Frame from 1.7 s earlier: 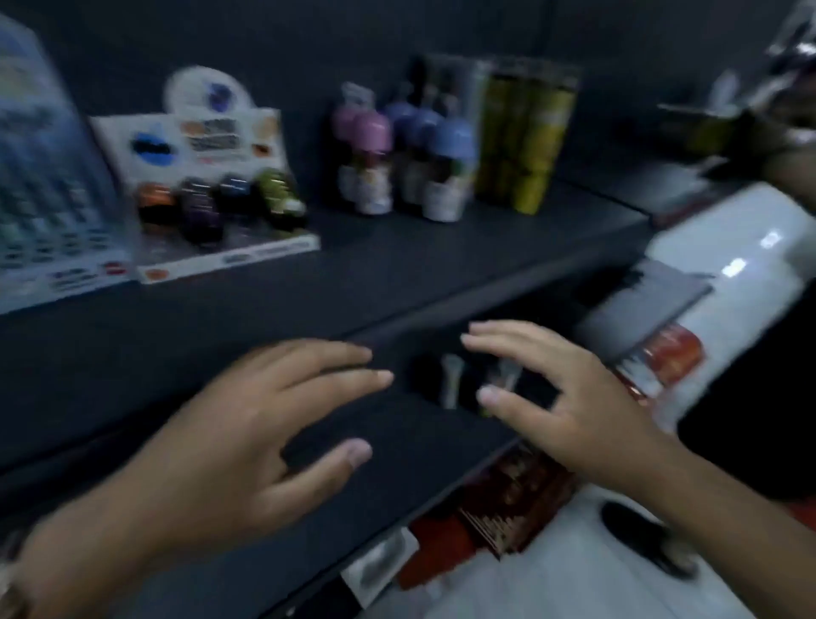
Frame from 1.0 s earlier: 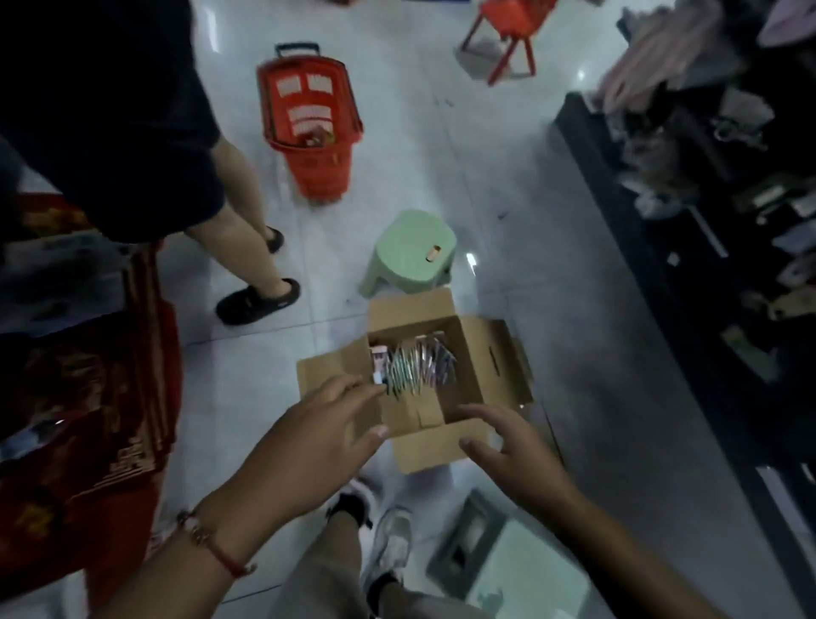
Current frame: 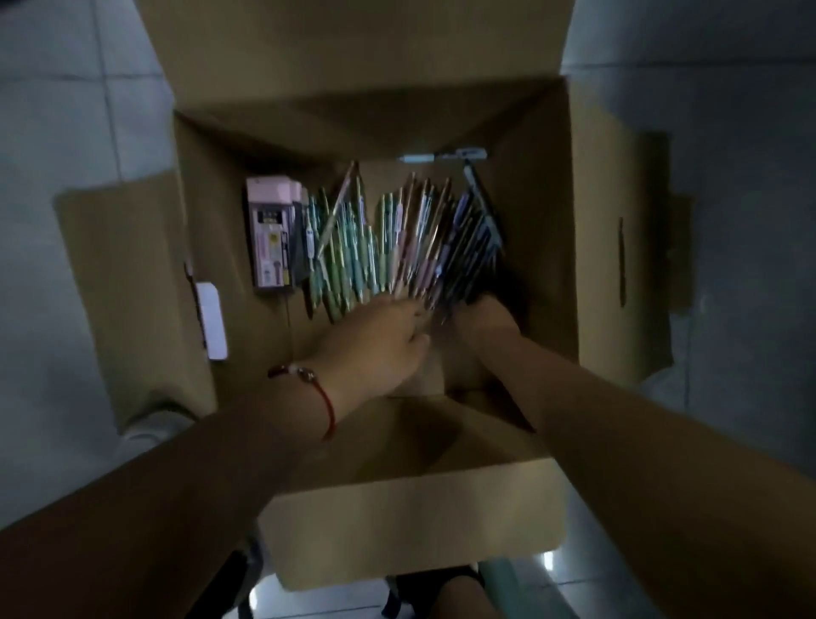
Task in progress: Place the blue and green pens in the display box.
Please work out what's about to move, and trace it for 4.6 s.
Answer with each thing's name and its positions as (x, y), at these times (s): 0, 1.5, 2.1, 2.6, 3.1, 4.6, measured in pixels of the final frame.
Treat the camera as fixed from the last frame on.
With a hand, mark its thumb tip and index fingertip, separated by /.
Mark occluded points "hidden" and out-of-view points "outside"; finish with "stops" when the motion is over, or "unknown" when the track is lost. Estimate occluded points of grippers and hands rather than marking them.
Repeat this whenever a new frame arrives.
mint green cartoon pen: (482, 204) (482, 204) (482, 204) (442, 280) (444, 259) hidden
light blue cartoon pen: hidden (343, 242) (349, 294) (334, 300) (326, 313) hidden
light blue cartoon pen: hidden (361, 305) (352, 360) (335, 370) (323, 387) hidden
left hand: (428, 330)/(430, 304) (364, 243)/(374, 260) (365, 302)/(372, 320) (352, 311)/(361, 325) (341, 323)/(355, 334) unknown
right hand: (466, 306)/(470, 297) (442, 278)/(432, 289) (464, 269)/(466, 260) (440, 303)/(446, 292) (441, 292)/(441, 306) unknown

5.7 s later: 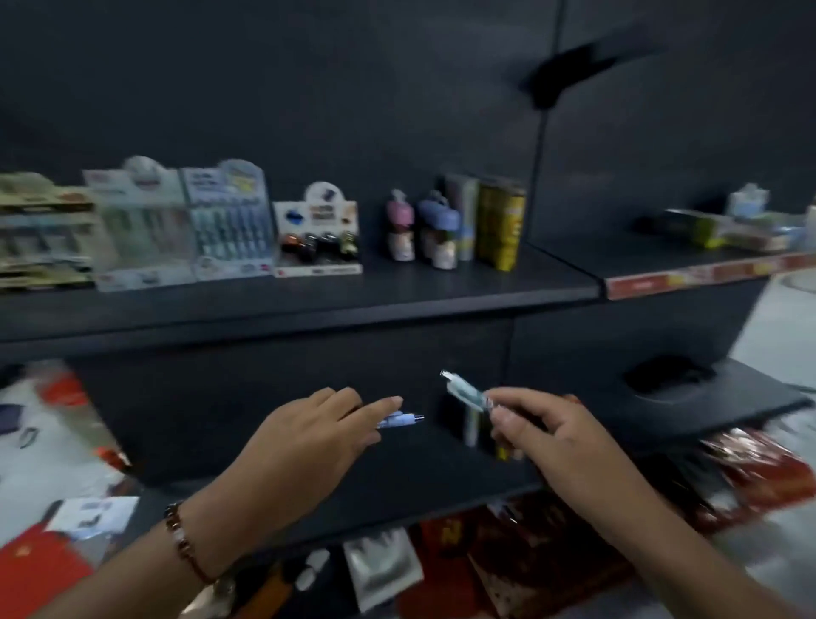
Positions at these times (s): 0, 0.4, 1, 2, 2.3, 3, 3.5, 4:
mint green cartoon pen: (477, 398) (290, 246) (225, 204) (190, 215) stops
light blue cartoon pen: (393, 420) (218, 304) (194, 259) (170, 228) (167, 230) (233, 199) (240, 222) (233, 228)
light blue cartoon pen: hidden hidden hidden (164, 226) (163, 227) (193, 260) stops
left hand: (372, 435)/(392, 402) (203, 328)/(216, 286) (185, 256)/(199, 250) (156, 228)/(172, 214) (159, 232)/(168, 219) (181, 259)/(200, 255) (186, 264)/(203, 255) (188, 262)/(203, 252)
right hand: (492, 411)/(478, 402) (290, 241)/(290, 245) (225, 201)/(231, 194) (177, 245)/(171, 241) (174, 239)/(172, 244) (240, 183)/(234, 177) (241, 207)/(247, 204) (231, 217)/(238, 212)

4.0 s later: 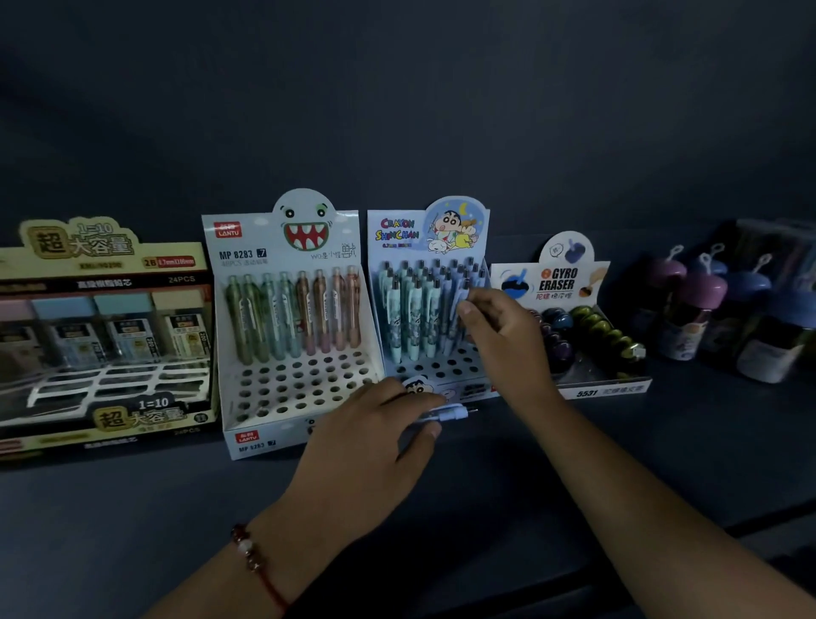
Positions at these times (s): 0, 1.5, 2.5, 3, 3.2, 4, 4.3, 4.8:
light blue cartoon pen: (440, 413) (449, 416) (474, 309) (469, 317) (468, 316) hidden hidden hidden
left hand: (440, 422)/(452, 392) (445, 440)/(447, 418) (442, 446)/(447, 379) (441, 448)/(444, 396) (440, 450)/(440, 410) outside unknown
right hand: (463, 304)/(462, 291) (447, 428)/(441, 407) (480, 287)/(477, 272) (474, 307)/(470, 305) (472, 303)/(469, 304) outside unknown

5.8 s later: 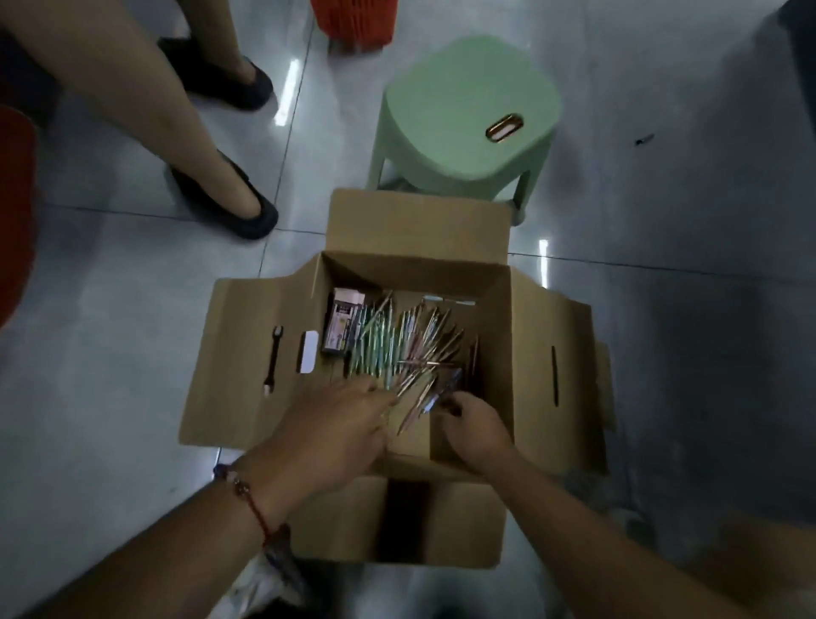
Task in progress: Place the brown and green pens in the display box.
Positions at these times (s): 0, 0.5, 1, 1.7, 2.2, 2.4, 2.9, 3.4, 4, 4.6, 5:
light blue cartoon pen: (441, 392) (441, 392) (398, 412) (297, 373) (297, 380) (291, 377) (292, 404) (292, 403) outside hidden hidden
mint green cartoon pen: (450, 300) (450, 300) (450, 300) (450, 300) (422, 315) (400, 324) (299, 391) (308, 377) (204, 564) outside hidden
pinkish brown pen: hidden hidden hidden hidden hidden hidden hidden (372, 408) outside outside hidden
left hand: (400, 422)/(411, 393) (368, 456)/(379, 430) (329, 480)/(319, 470) (308, 358)/(323, 363) (314, 375)/(325, 384) (309, 371)/(321, 376) (312, 393)/(313, 405) (309, 386)/(311, 401) outside unknown
right hand: (441, 412)/(439, 404) (426, 405)/(428, 412) (399, 419)/(397, 431) (407, 344)/(399, 346) (403, 319)/(406, 318) (386, 330)/(376, 340) (316, 451)/(314, 450) (372, 417)/(359, 401) outside outside unknown

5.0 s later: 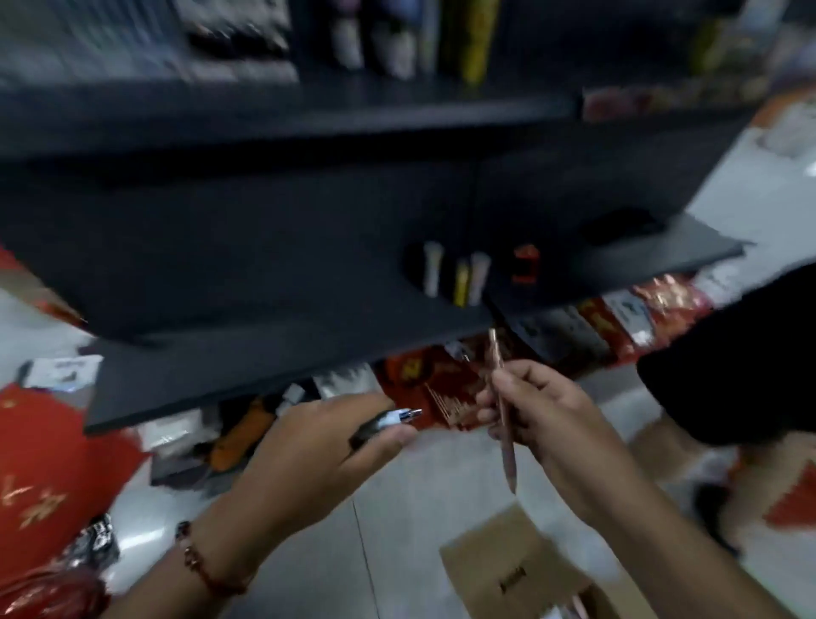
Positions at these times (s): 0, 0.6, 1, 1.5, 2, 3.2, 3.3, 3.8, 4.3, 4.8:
light blue cartoon pen: (389, 420) (160, 56) (121, 35) hidden hidden outside outside outside outside outside
mint green cartoon pen: (380, 426) (144, 40) (113, 20) outside outside outside outside outside outside outside
pinkish brown pen: (502, 408) outside outside outside outside outside stops
left hand: (412, 440)/(388, 446) (182, 63)/(185, 60) (141, 28)/(133, 43) outside outside outside outside outside outside (72, 20)/(92, 20)
right hand: (493, 384)/(486, 395) outside outside outside outside outside outside outside outside outside

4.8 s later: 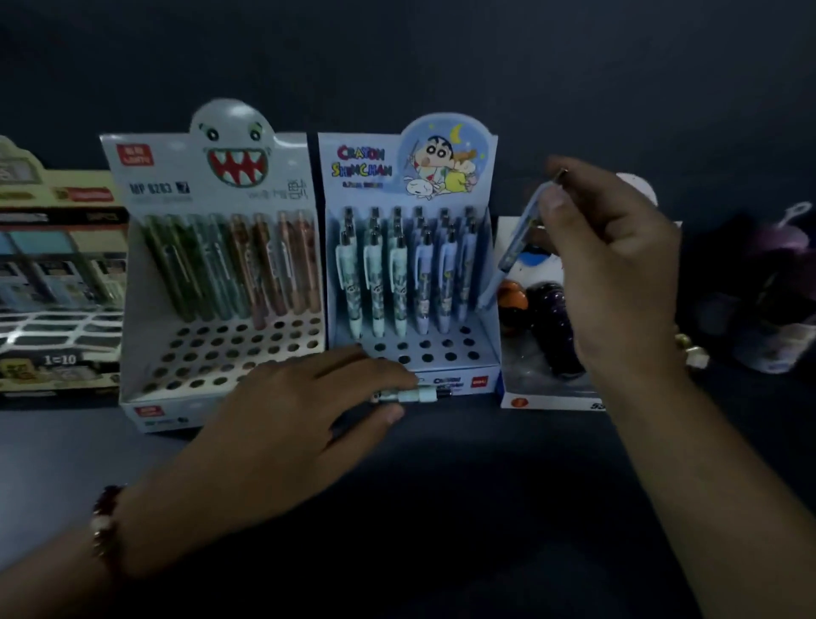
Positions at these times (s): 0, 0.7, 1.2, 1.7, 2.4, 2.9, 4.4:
light blue cartoon pen: (519, 240) (478, 279) (471, 285) (470, 285) (465, 251) (465, 251) hidden
mint green cartoon pen: (403, 396) (378, 402) (373, 405) (373, 401) (347, 368) (357, 351) (349, 303)
left hand: (400, 396)/(421, 374) (387, 415)/(411, 386) (391, 422)/(418, 391) (389, 418)/(417, 395) (367, 385)/(387, 355) (363, 374)/(366, 339) (411, 513)/(447, 437)
right hand: (550, 188)/(550, 158) (495, 235)/(490, 203) (475, 257)/(477, 235) (476, 257)/(478, 233) (392, 296)/(392, 307) (390, 317)/(383, 310) (339, 275)/(354, 246)

